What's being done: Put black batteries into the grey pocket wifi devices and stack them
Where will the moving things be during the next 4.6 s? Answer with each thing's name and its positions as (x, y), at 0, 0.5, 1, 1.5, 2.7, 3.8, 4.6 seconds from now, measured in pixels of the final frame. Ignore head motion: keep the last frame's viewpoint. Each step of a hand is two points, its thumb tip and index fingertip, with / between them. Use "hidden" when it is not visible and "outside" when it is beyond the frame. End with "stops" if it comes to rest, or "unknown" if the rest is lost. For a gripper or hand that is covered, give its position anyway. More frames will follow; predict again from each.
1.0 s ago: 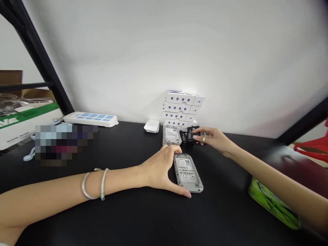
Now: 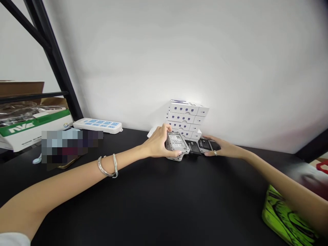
grey pocket wifi device: (206, 146) (218, 157) (193, 187) (192, 183) (194, 187) (197, 190) (196, 190)
black 3000mAh battery: (206, 144) (218, 155) (193, 184) (192, 183) (193, 186) (199, 186) (192, 146)
left hand: (181, 152)/(173, 133) (190, 177)/(186, 155) (195, 214)/(189, 163) (198, 216)/(189, 164) (196, 221)/(186, 166) stops
right hand: (205, 152)/(201, 136) (219, 168)/(221, 151) (201, 214)/(192, 178) (202, 216)/(187, 172) (203, 213)/(195, 176) (203, 192)/(195, 187) (200, 148)/(202, 148)

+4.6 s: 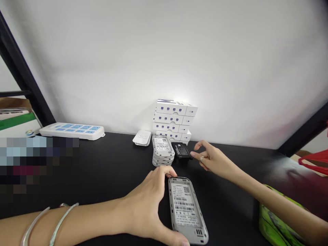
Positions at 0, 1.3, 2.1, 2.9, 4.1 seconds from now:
grey pocket wifi device: (187, 210) (163, 142) (163, 142) (170, 222) (181, 225)
black 3000mAh battery: (182, 150) (182, 150) (182, 150) (182, 150) (178, 201)
left hand: outside/(176, 177) (172, 203)/(169, 200) (161, 133)/(148, 143) (160, 193)/(141, 203) outside/(174, 175)
right hand: (190, 153)/(193, 152) (192, 159)/(200, 162) (192, 158)/(200, 161) (184, 145)/(194, 147) (178, 212)/(179, 181)

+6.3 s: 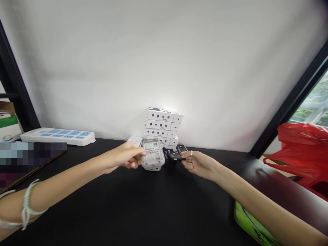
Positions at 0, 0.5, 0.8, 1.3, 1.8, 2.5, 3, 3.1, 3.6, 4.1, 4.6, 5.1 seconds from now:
grey pocket wifi device: (153, 153) (169, 214) (171, 214) (171, 211) (200, 187) (196, 173) stops
grey pocket wifi device: hidden (154, 153) (154, 153) (154, 153) (154, 153) (149, 156) (175, 213) (173, 215) (176, 218) (172, 208) (188, 215) (185, 149)
black 3000mAh battery: (176, 156) (179, 166) (171, 178) (170, 205) (200, 183) (196, 170) (195, 172) stops
black 3000mAh battery: hidden (170, 154) (170, 154) (170, 154) (170, 154) (170, 154) (170, 154) (171, 155) (176, 157) (171, 201) (186, 205) (184, 147)
left hand: (149, 156)/(143, 165) (165, 214)/(146, 219) outside/(163, 166) outside/(162, 167) outside/(168, 178) (150, 154)/(140, 158) outside/(166, 202) outside/(166, 211) outside/(172, 190) outside/(163, 180) (171, 196)/(163, 181) (169, 194)/(164, 185)
right hand: (181, 157)/(183, 154) (180, 165)/(184, 154) (170, 182)/(172, 164) (178, 240)/(160, 190) (212, 212)/(188, 175) (189, 164)/(187, 156) (177, 166)/(172, 154) (173, 167)/(169, 155) (176, 170)/(174, 150) (177, 230)/(166, 182) outside/(170, 189) (186, 159)/(179, 146)

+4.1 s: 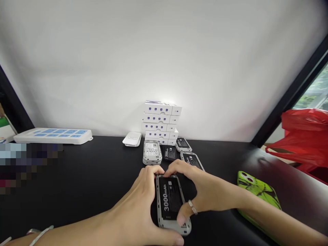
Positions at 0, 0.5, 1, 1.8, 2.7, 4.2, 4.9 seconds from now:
grey pocket wifi device: (172, 204) (188, 212) (184, 142) stops
grey pocket wifi device: (152, 150) (152, 150) (152, 150) (153, 154) (167, 209) (194, 165) (194, 162)
grey pocket wifi device: hidden hidden hidden hidden (151, 154) (151, 154) (152, 164)
black 3000mAh battery: (171, 197) (186, 203) (184, 140) stops
black 3000mAh battery: (170, 152) (170, 152) (170, 152) (173, 154) (178, 145) (195, 161) (192, 164)
left hand: (180, 244)/(162, 174) (170, 191)/(162, 176) (169, 190)/(164, 180) (157, 166)/(157, 153) outside/(164, 175) (161, 172)/(152, 146) (155, 184)/(150, 155)
right hand: (178, 225)/(165, 177) outside/(169, 184) (187, 152)/(178, 139) (177, 166)/(173, 156) (173, 162)/(173, 138) (202, 183)/(185, 155) (168, 165)/(170, 154)

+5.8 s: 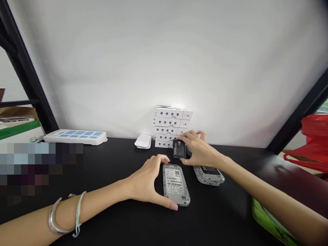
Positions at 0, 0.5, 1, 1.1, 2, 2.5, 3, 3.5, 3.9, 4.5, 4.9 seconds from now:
grey pocket wifi device: (209, 173) (209, 173) (209, 173) (209, 173) (209, 173) (209, 173) (212, 174) (178, 190) (177, 184) stops
grey pocket wifi device: (175, 184) (176, 183) (179, 177) (180, 173) (200, 143) stops
black 3000mAh battery: (209, 170) (209, 170) (209, 170) (209, 170) (209, 170) (209, 170) (216, 167) (177, 181) (177, 177) (181, 177) (185, 172)
black 3000mAh battery: (179, 149) (175, 177) (178, 172) (179, 170) (200, 141) (197, 142) stops
left hand: (173, 211)/(170, 164) (177, 207)/(168, 157) (176, 202)/(168, 156) (177, 197)/(168, 156) (169, 166)/(163, 154) (167, 163)/(163, 155) (176, 186)/(167, 157) (178, 217)/(176, 163) (180, 210)/(172, 160) (183, 207)/(172, 160) (181, 202)/(170, 160)
right hand: (181, 161)/(175, 142) (178, 193)/(170, 166) (182, 201)/(170, 164) (183, 198)/(170, 160) (197, 152)/(190, 134) (197, 149)/(199, 138) (198, 170)/(202, 158) (163, 183)/(176, 173) (170, 181)/(175, 172) (173, 185)/(175, 171) (178, 183)/(170, 163)

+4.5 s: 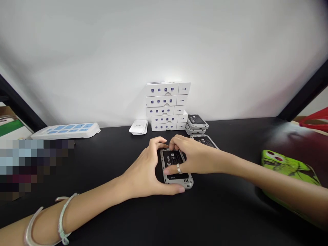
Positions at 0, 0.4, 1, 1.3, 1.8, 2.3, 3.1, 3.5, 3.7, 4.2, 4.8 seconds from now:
grey pocket wifi device: (206, 142) (206, 142) (206, 142) (206, 142) (208, 148) (204, 161) (189, 178) (188, 177) (188, 178) (187, 179) (164, 139)
grey pocket wifi device: (176, 168) (177, 168) (163, 154) (165, 156) (160, 140) (162, 138) (162, 138) (162, 138) (162, 138) (162, 138) hidden
black 3000mAh battery: (205, 141) hidden hidden hidden (207, 145) (198, 157) (185, 171) (189, 141) (187, 136) (179, 135) (179, 135)
black 3000mAh battery: (175, 165) (176, 160) (183, 143) (179, 139) (181, 135) (181, 135) (181, 135) (181, 135) (181, 135) hidden hidden
left hand: (182, 192)/(167, 143) (180, 187)/(165, 144) (168, 167)/(156, 140) (169, 171)/(159, 142) (163, 148)/(158, 132) (178, 175)/(169, 144) (184, 208)/(171, 155) (186, 208)/(168, 153) (186, 209)/(169, 154) (184, 210)/(171, 155) (162, 152)/(153, 127)
right hand: (170, 170)/(173, 155) (175, 168)/(166, 148) (179, 155)/(174, 144) (179, 146)/(169, 140) (204, 157)/(208, 143) (209, 186)/(195, 152) (195, 202)/(186, 162) (186, 135)/(185, 128) (187, 130)/(183, 132) (179, 140)/(180, 137) (197, 131)/(192, 113)

